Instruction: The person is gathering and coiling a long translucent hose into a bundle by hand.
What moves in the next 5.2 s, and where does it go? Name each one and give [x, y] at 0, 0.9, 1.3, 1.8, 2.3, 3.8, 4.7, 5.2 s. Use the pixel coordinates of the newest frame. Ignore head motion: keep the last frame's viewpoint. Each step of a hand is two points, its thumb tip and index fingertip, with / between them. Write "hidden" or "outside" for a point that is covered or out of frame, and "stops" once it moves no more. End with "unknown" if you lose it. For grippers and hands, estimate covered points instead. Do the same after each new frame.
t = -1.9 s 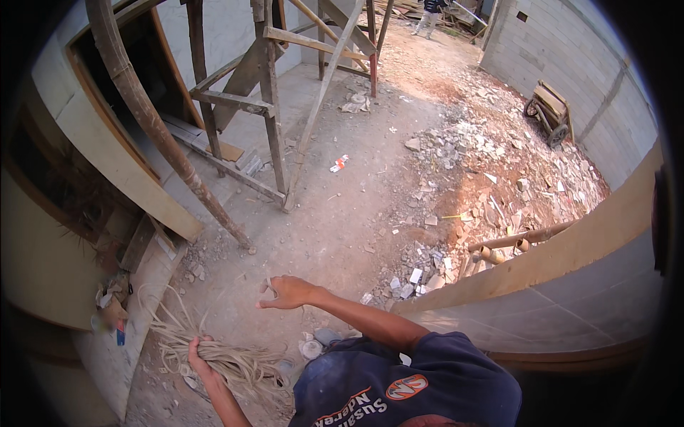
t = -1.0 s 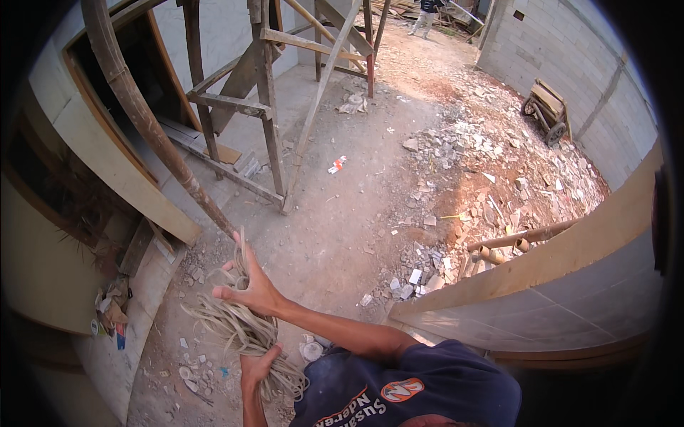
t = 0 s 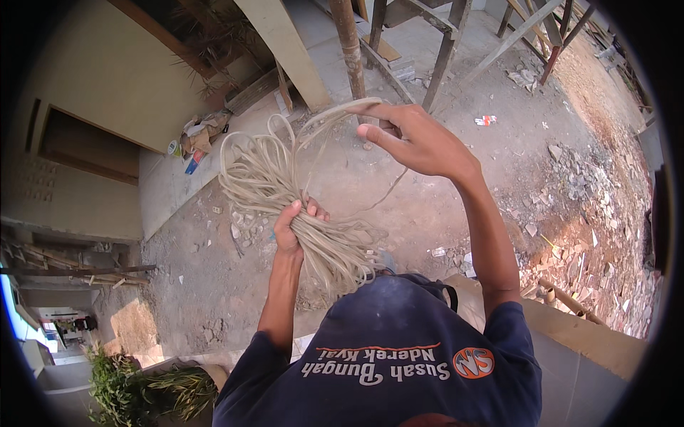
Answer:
coiled translucent beige hose: [299, 208] [310, 198] [319, 199] [314, 206] [311, 209] [332, 172] [319, 204] [341, 202]
left hand: [297, 203]/[308, 202] [337, 199]/[318, 177] [342, 191]/[327, 173] [346, 188]/[328, 171] [342, 186]/[327, 168] [349, 209]/[340, 189] [350, 200]/[347, 183] [339, 212]/[356, 196]
right hand: [362, 130]/[362, 120] [286, 176]/[310, 153] [290, 171]/[311, 154] [304, 158]/[311, 157] [302, 155]/[312, 155] [261, 181]/[292, 194] [258, 152]/[270, 128] [323, 92]/[306, 79]

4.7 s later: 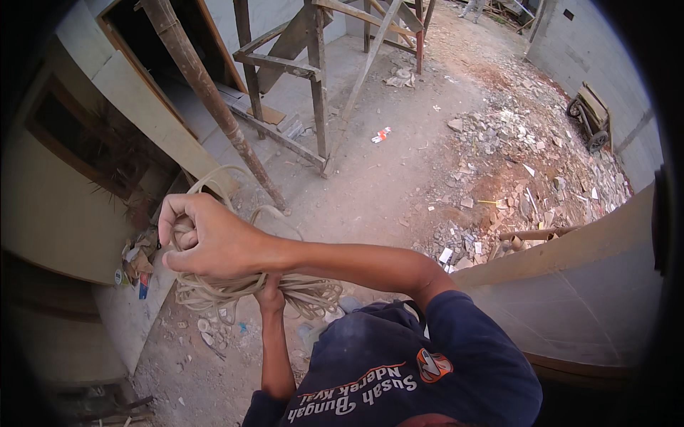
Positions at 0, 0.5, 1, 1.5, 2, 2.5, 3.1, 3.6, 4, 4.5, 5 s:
coiled translucent beige hose: [244, 286] [262, 277] [257, 284] [255, 300] [239, 265] [233, 307] outside outside outside outside [193, 368]
left hand: [275, 271]/[267, 258] [264, 286]/[274, 267] [262, 287]/[271, 269] [255, 294]/[256, 285] [261, 265]/[260, 261] [239, 313]/[235, 303] outside outside outside outside [187, 369]/[182, 355]
right hand: [172, 266]/[174, 245] [210, 194]/[194, 187] [200, 227]/[187, 218] [281, 302]/[270, 283] [275, 322]/[258, 258] [259, 342]/[256, 300] [239, 384]/[251, 388] [302, 321]/[309, 315] [327, 275]/[332, 272] [355, 285]/[359, 281] [414, 331]/[418, 332]

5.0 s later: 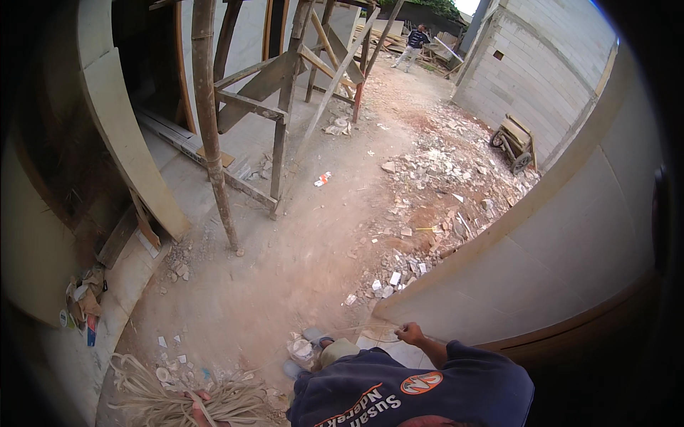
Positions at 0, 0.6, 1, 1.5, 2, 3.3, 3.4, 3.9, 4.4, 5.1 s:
coiled translucent beige hose: [195, 406] [196, 391] [196, 389] [200, 389] [202, 388] [213, 359] [202, 356] [186, 385] outside outside
left hand: [200, 401]/[187, 388] [205, 389]/[194, 373] [208, 388]/[197, 371] [217, 387]/[204, 369] [215, 385]/[203, 367] [229, 371]/[219, 357] [229, 370]/[218, 357] [199, 387]/[194, 383] outside/[182, 419] [194, 426]/[168, 410]
right hand: [395, 332]/[398, 333] [394, 363]/[396, 365] [390, 359]/[392, 361] [389, 361]/[391, 363] [389, 360]/[391, 362] [393, 350]/[394, 354] [392, 345]/[394, 349] [342, 301]/[340, 297] [242, 362]/[238, 356] [145, 358]/[138, 343]

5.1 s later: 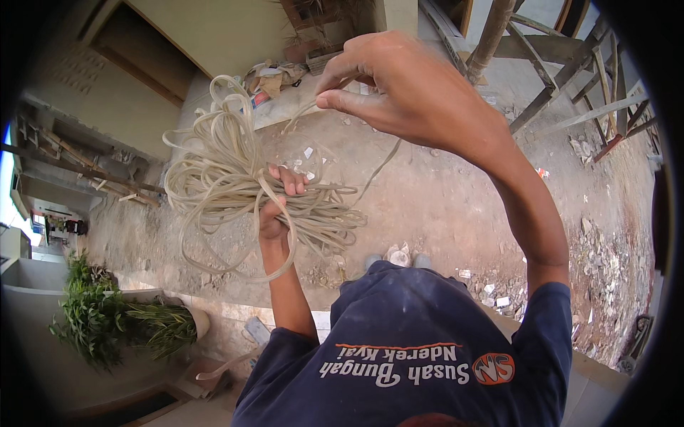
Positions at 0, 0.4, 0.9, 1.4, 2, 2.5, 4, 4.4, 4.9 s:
coiled translucent beige hose: [256, 188] [268, 186] [290, 184] [289, 200] [288, 214] [289, 222] [333, 223] [347, 211] [372, 210]
left hand: [281, 203]/[276, 173] [285, 206]/[290, 168] [301, 215]/[320, 165] [290, 226]/[305, 197] [285, 226]/[299, 198] [293, 225]/[300, 207] [341, 216]/[348, 211] [377, 226]/[369, 199] [391, 227]/[390, 205]
right hand: [335, 97]/[339, 86] [311, 144]/[315, 139] [248, 103]/[254, 92] [319, 89]/[332, 91] [331, 189]/[335, 202] [395, 139]/[398, 133] [336, 223]/[339, 211] [355, 198]/[356, 186] [375, 237]/[362, 195]

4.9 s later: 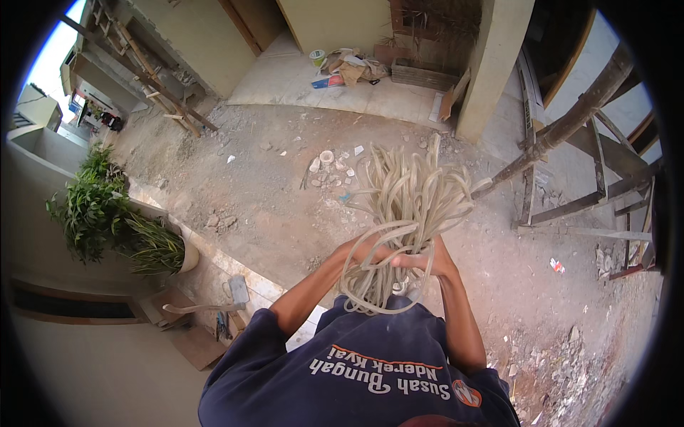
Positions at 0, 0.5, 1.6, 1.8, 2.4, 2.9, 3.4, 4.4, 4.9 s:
coiled translucent beige hose: [398, 237] [394, 221] [474, 259] [473, 258] [454, 230] [439, 230] [445, 229] [456, 227] [423, 215]
left hand: [407, 260]/[415, 239] [391, 254]/[391, 242] [456, 291]/[466, 280] [454, 279]/[462, 280] [445, 243]/[461, 232] [438, 242]/[455, 227] [429, 243]/[439, 226] [441, 251]/[456, 237] [442, 240]/[456, 219]
right hand: [390, 263]/[395, 219] [396, 246]/[406, 206] [467, 260]/[485, 261] [469, 264]/[482, 259] [467, 274]/[464, 268] [470, 270]/[471, 264] [535, 240]/[533, 208] [553, 189]/[562, 165] [454, 257]/[435, 255]

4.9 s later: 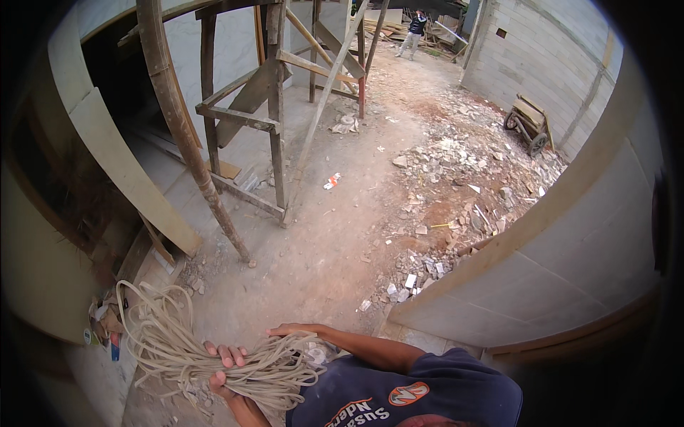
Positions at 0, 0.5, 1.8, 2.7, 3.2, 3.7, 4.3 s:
coiled translucent beige hose: [214, 365] [211, 364] [125, 401] [186, 360] [184, 356] [180, 358] [174, 347]
left hand: [222, 374]/[211, 351] [220, 373]/[209, 349] [106, 404]/[96, 381] [210, 342]/[206, 333] [212, 343]/[207, 332] [211, 355]/[206, 337] [188, 340]/[175, 316]
right hand: [266, 334]/[265, 347] [293, 333]/[310, 334] [334, 281]/[340, 290] [177, 335]/[157, 325] [163, 311]/[153, 300] [142, 348]/[132, 327] [165, 317]/[162, 296]

